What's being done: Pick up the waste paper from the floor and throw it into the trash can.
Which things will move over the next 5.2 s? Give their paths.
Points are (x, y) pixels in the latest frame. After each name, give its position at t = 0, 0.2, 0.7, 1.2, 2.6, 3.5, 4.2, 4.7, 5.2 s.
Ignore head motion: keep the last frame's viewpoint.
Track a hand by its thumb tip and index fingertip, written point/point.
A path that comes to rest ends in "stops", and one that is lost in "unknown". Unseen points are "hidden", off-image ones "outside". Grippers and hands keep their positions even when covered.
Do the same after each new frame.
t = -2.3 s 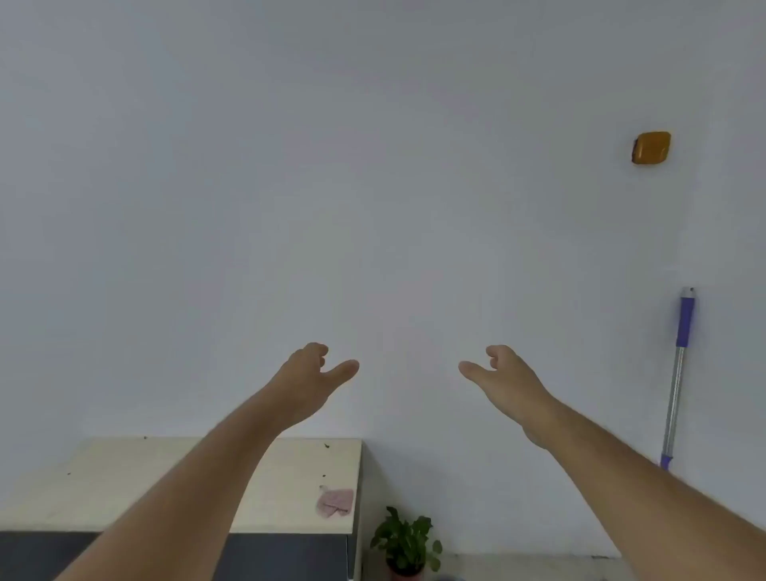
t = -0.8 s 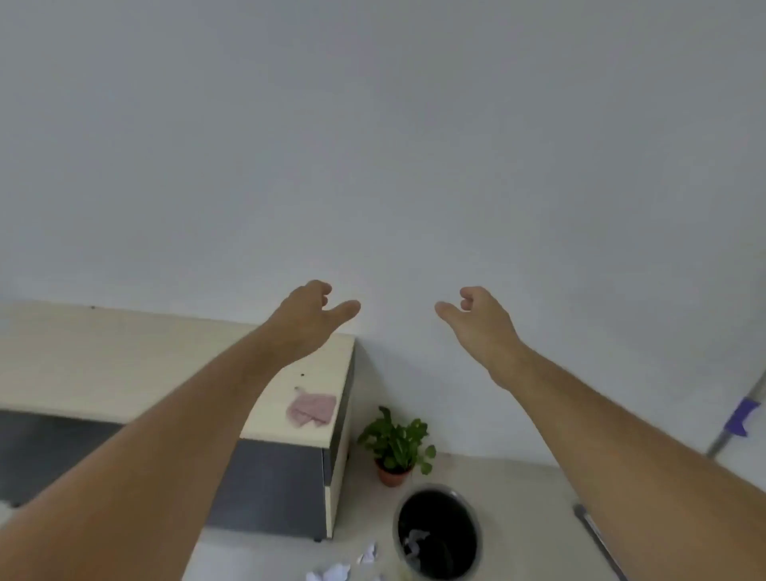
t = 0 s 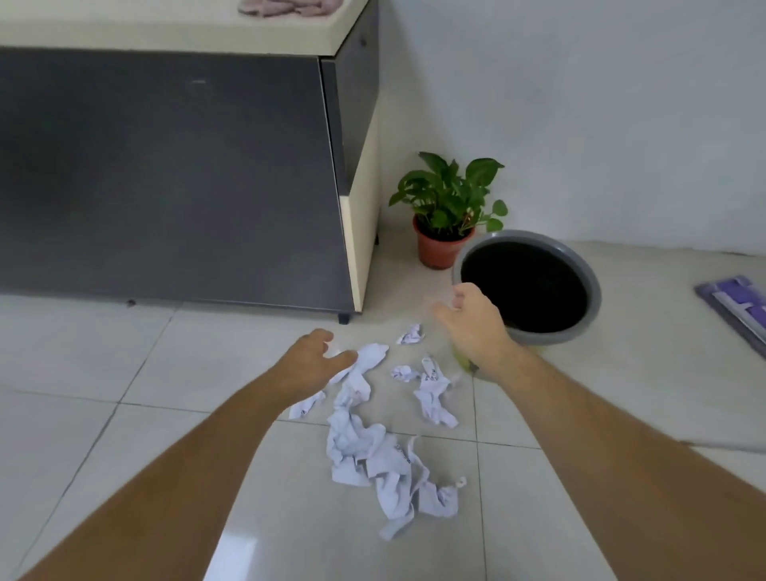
large bunch of crumpled white paper: (383, 470) (383, 470) (383, 470) (383, 470) (404, 419) (527, 300) (507, 311) stops
twisted strip of white paper: (433, 392) (433, 392) (433, 392) (433, 392) (433, 392) (433, 392) (433, 392) (425, 379) (416, 366)
crumpled white paper scrap: hidden (342, 365) (342, 365) (342, 365) (342, 365) hidden hidden hidden (373, 361)
left hand: (354, 351)/(333, 335) (361, 377)/(346, 361) (370, 399)/(354, 379) (380, 461)/(379, 410) (386, 462)/(379, 442) (533, 261)/(508, 244) (383, 361)/(364, 337) unknown
right hand: (433, 303)/(454, 288) (451, 333)/(471, 324) (480, 371)/(490, 367) (450, 419)/(473, 405) (431, 423)/(434, 405) (550, 289)/(580, 261) (434, 377)/(435, 356) unknown

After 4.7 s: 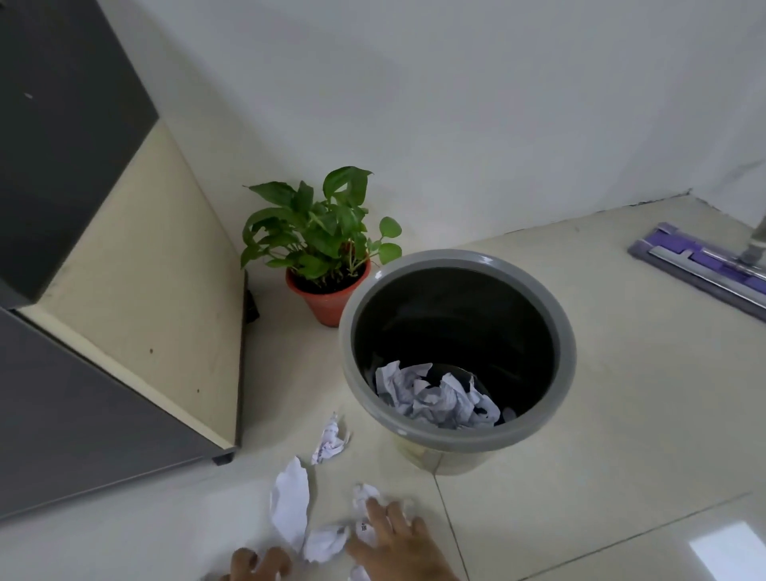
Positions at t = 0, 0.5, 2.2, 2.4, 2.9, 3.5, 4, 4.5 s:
twisted strip of white paper: (356, 540) (328, 538) hidden hidden hidden hidden hidden hidden
small white paper ball: (326, 543) (326, 543) (326, 543) (326, 543) (303, 549) (425, 280) hidden hidden
folded white paper scrap: hidden hidden hidden hidden outside (506, 345) hidden hidden

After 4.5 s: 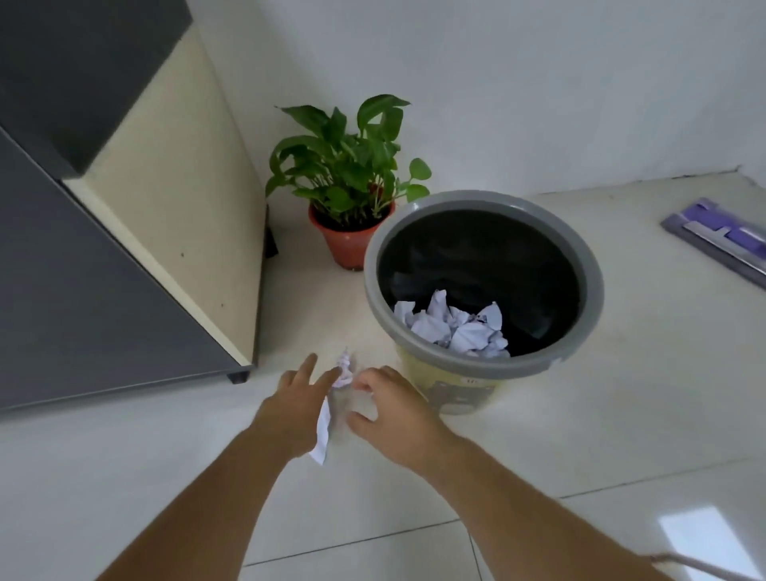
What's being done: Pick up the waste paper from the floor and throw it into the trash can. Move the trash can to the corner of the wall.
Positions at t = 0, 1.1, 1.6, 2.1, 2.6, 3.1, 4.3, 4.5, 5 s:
flat oval white paper scrap: (321, 431) (319, 281) hidden hidden hidden hidden hidden hidden hidden
small crumpled paper with writing: (343, 369) (277, 246) hidden hidden hidden hidden hidden hidden hidden
left hand: (307, 435)/(336, 366) (302, 266)/(289, 253) (451, 253)/(419, 201) (388, 291)/(377, 288) unknown
right hand: (346, 411)/(348, 386) (343, 379)/(360, 334) (590, 271)/(610, 247) (583, 304)/(576, 292) unknown

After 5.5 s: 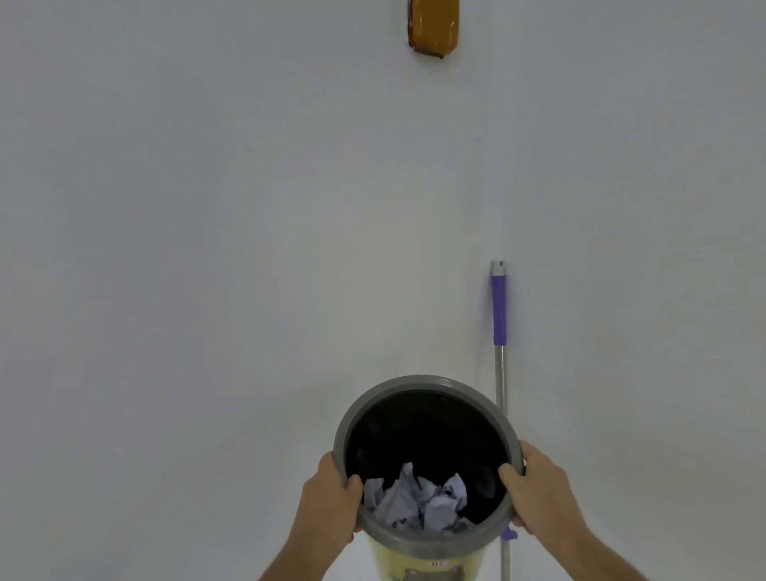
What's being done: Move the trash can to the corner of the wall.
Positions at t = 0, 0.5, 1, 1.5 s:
yellow trash can with gray rim: (427, 477) outside outside outside
left hand: (354, 473)/(348, 465) outside outside outside
right hand: (504, 465)/(500, 458) outside outside outside

